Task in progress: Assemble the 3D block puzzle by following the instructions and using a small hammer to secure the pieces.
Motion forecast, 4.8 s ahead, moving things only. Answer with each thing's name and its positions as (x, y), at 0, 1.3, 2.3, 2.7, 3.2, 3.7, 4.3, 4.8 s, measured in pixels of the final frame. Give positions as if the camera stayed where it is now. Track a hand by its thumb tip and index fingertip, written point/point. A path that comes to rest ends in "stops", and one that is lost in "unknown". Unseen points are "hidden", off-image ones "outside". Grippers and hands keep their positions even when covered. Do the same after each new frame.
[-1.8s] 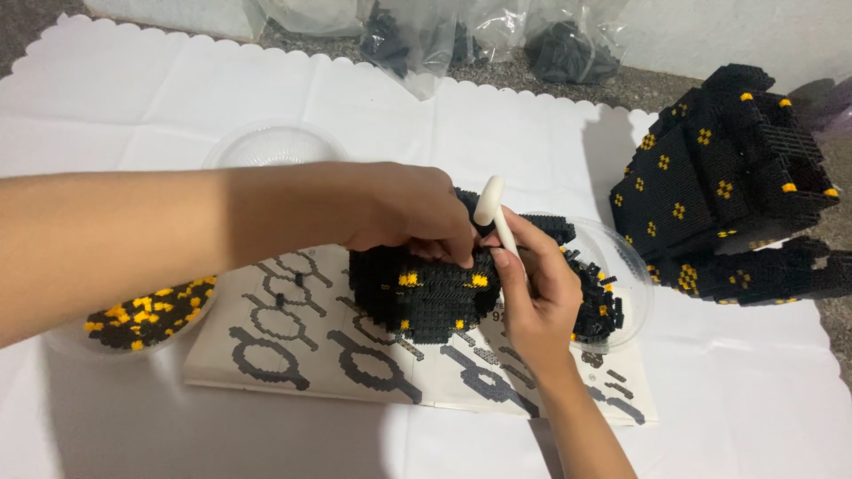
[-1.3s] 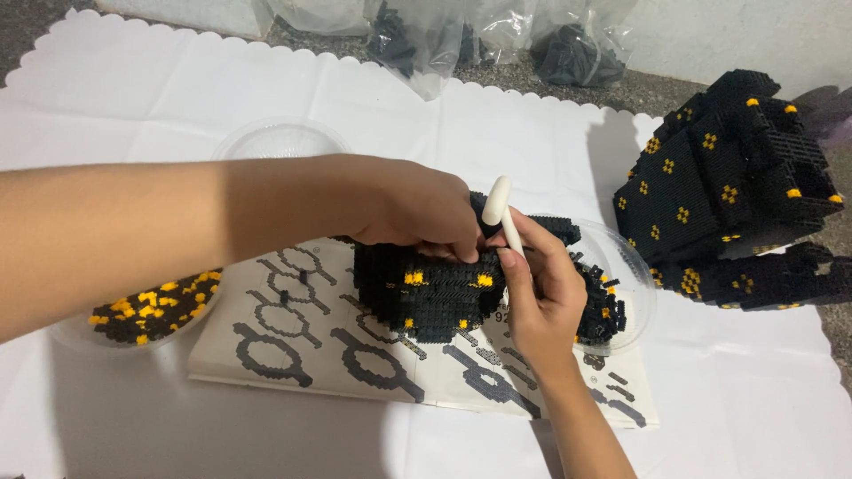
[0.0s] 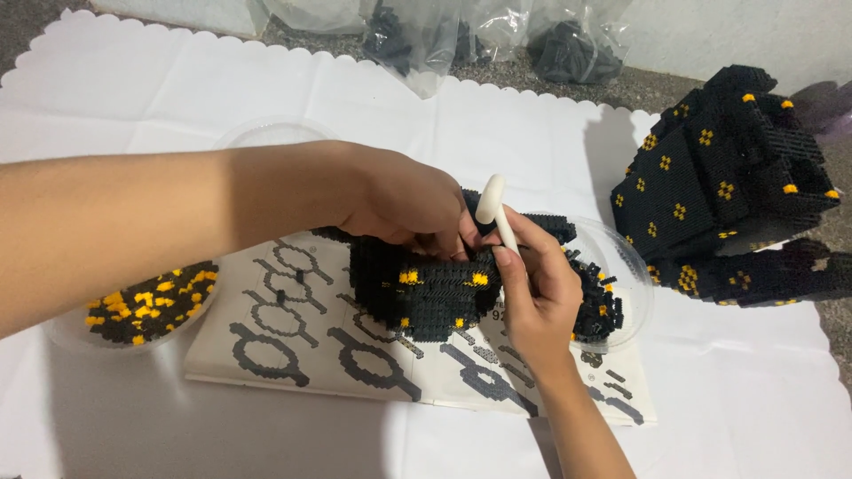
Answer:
small white hammer: (498, 214) (500, 207) (505, 205) (507, 208) (486, 233) (451, 251) (526, 230) (627, 188)
black and yellow block head model: (431, 275) (429, 270) (442, 265) (427, 259) (413, 262) stops
left hand: (463, 258)/(465, 267) (469, 265)/(452, 247) (448, 273)/(449, 248) (423, 280)/(421, 250) (421, 271)/(405, 257) (419, 272)/(401, 254) (425, 279)/(419, 236) (264, 169)/(264, 174)
right hand: (501, 247)/(504, 209) (506, 241)/(506, 203) (509, 240)/(509, 202) (531, 240)/(524, 208) (507, 264)/(498, 221) (491, 288)/(461, 248) (542, 269)/(538, 229) (617, 216)/(600, 209)

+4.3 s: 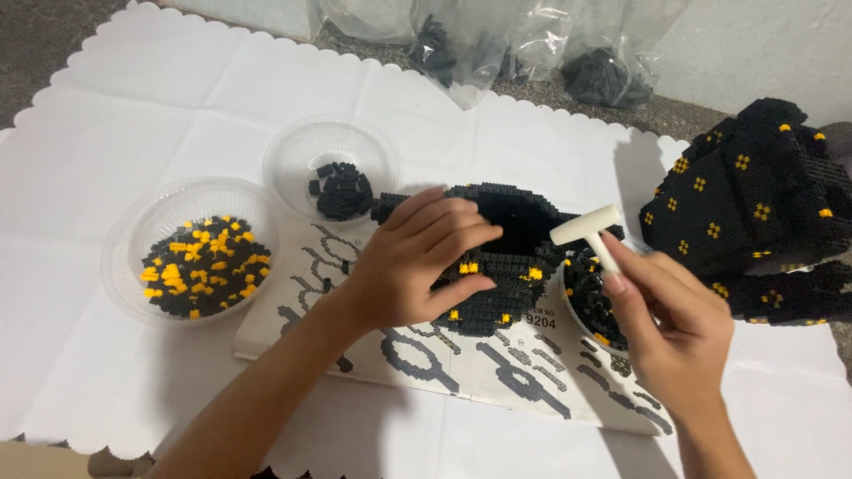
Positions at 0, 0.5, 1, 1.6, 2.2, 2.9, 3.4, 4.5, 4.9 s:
small white hammer: (595, 239) (687, 208) (600, 243) (605, 233) (567, 238) (559, 235) (558, 225) (593, 222) (587, 218)
small black brick: hidden hidden (344, 270) (349, 267) (490, 211) (500, 237) (503, 238) (504, 232) (500, 218)
left hand: (496, 279)/(498, 237) (364, 166)/(360, 171) (326, 284)/(325, 259) (336, 275)/(345, 260) (482, 216)/(497, 209) (491, 237)/(498, 246) (499, 234)/(488, 243) (503, 233)/(516, 234) (493, 218)/(507, 221)
right hand: (608, 276)/(607, 240) (677, 234)/(657, 227) (589, 270)/(584, 250) (581, 262)/(586, 241) (548, 265)/(560, 247) (557, 267)/(540, 266) (553, 277)/(546, 269) (577, 276)/(597, 261) (571, 271)/(590, 256)

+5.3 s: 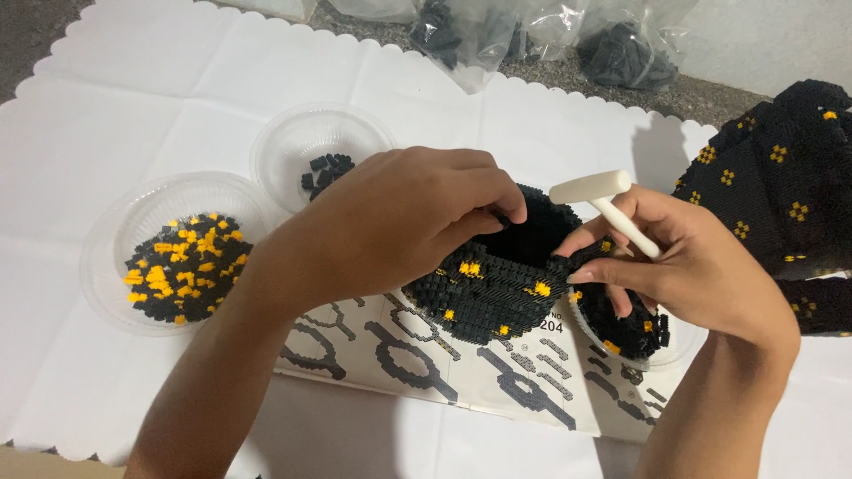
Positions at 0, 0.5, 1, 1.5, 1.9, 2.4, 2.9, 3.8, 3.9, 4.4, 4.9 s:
small white hammer: (607, 208) (608, 205) (602, 208) (604, 208) (596, 207) (651, 188) (641, 183) (610, 196) (609, 198) (627, 185) (629, 188)
small black brick: (505, 221) (509, 225) (506, 230) (531, 260) (540, 266) (541, 264) (537, 269) (509, 236) (508, 238) stops
left hand: (496, 217)/(514, 223) (500, 224)/(517, 225) (499, 230)/(516, 231) (521, 253)/(529, 261) (538, 261)/(538, 268) (538, 265)/(547, 263) (533, 267)/(539, 268) (504, 236)/(504, 236) (501, 237)/(505, 237) (499, 244)/(504, 243) (500, 248)/(504, 243)
right hand: (585, 269)/(620, 253) (579, 271)/(615, 252) (577, 273)/(614, 258) (580, 277)/(612, 257) (566, 277)/(552, 254) (610, 265)/(627, 237) (609, 264)/(599, 222) (568, 277)/(562, 251) (571, 275)/(559, 251) (587, 267)/(661, 247) (584, 273)/(577, 240)

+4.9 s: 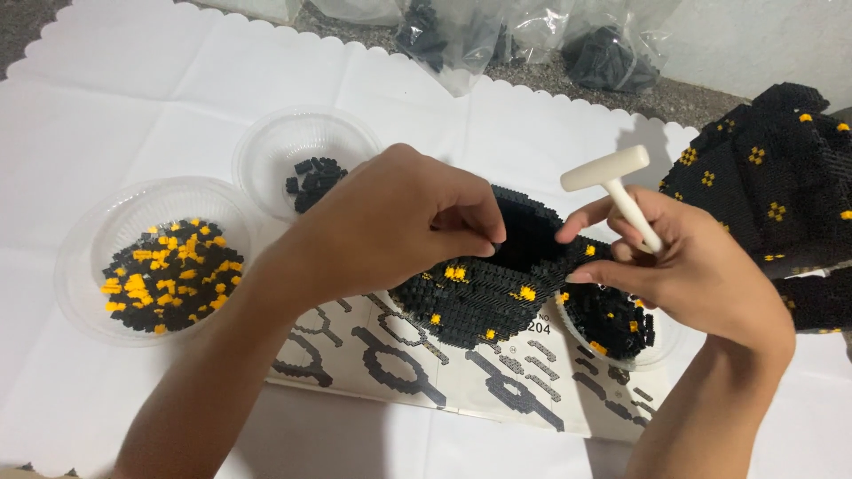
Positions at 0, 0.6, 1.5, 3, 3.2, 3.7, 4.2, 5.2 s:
small white hammer: (618, 190) (616, 217) (615, 212) (602, 227) (595, 231) (585, 233) (578, 234) (570, 240)
small black brick: (497, 246) hidden hidden hidden hidden (514, 283) (525, 294) (524, 298)
left hand: (491, 252)/(495, 248) (488, 302)/(500, 283) (488, 276)/(505, 256) (484, 294)/(495, 285) (488, 297)/(496, 286) (506, 281)/(522, 279) (517, 296)/(530, 286) (519, 298)/(520, 298)
right hand: (574, 276)/(568, 243) (576, 295)/(562, 272) (568, 276)/(655, 257) (568, 305)/(556, 282) (561, 300)/(645, 278) (559, 307)/(608, 301) (557, 311)/(527, 276) (554, 313)/(527, 286)

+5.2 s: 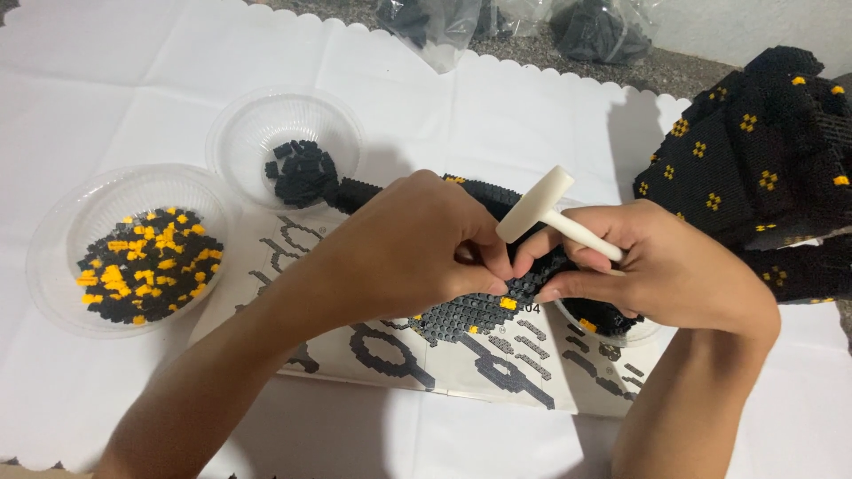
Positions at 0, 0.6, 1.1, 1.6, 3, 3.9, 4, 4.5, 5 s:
small white hammer: (556, 220) (560, 213) (564, 195) (569, 218) (560, 225) (548, 226) (549, 226) (625, 139) (538, 192)
small black brick: (509, 282) (511, 273) (501, 250) (499, 250) (503, 250) (502, 250) (503, 251) hidden hidden
left hand: (503, 282)/(505, 282) (514, 264)/(469, 285) (490, 251)/(512, 246) (491, 246)/(501, 250) (494, 245)/(495, 254) (492, 246)/(493, 257) (493, 247)/(498, 258) (455, 287)/(473, 249) (458, 297)/(477, 250)
right hand: (541, 296)/(513, 269) (540, 289)/(510, 257) (538, 268)/(514, 242) (600, 243)/(573, 257) (605, 243)/(576, 224) (585, 242)/(560, 223) (587, 243)/(558, 221) (577, 253)/(614, 194) (519, 272)/(506, 237)

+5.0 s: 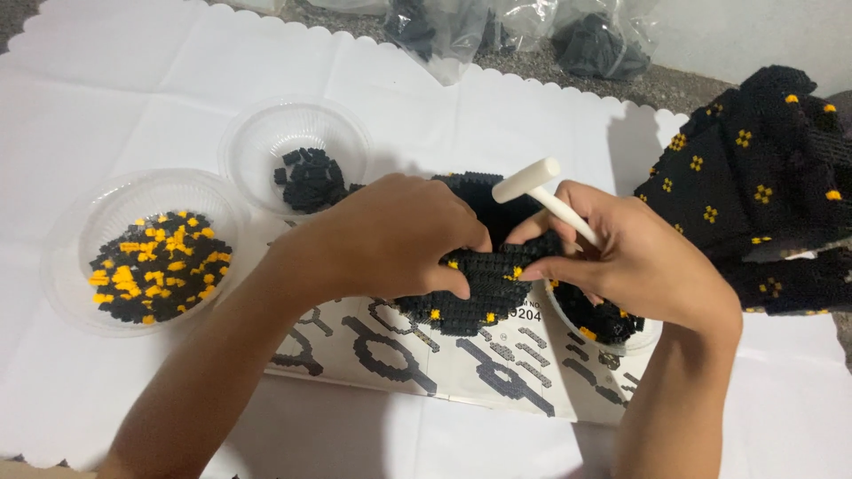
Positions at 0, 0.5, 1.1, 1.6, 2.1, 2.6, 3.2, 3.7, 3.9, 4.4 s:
small white hammer: (543, 197) (644, 153) (698, 157) (661, 200) (638, 227) (736, 236) (712, 240) stops
black and yellow block head model: (469, 254) (471, 262) (471, 262) (471, 262) (471, 262) (485, 271) (479, 270) stops
small black brick: hidden hidden hidden hidden hidden (366, 143) (369, 156) (373, 181) (371, 178) (349, 152)
left hand: (466, 296)/(484, 251) (431, 236)/(449, 211) (308, 259)/(306, 246) (267, 215)/(274, 207) (316, 193)/(332, 190) (371, 152)/(362, 132) (378, 168)/(367, 147) (377, 182)/(372, 163) (371, 181)/(371, 160) (347, 155)/(353, 144)
right hand: (524, 272)/(512, 239) (591, 229)/(670, 221) (627, 217)/(690, 233) (584, 285)/(598, 282) (620, 248)/(632, 283) (652, 230)/(669, 281) (628, 228)/(654, 280) (623, 231)/(645, 283) stops

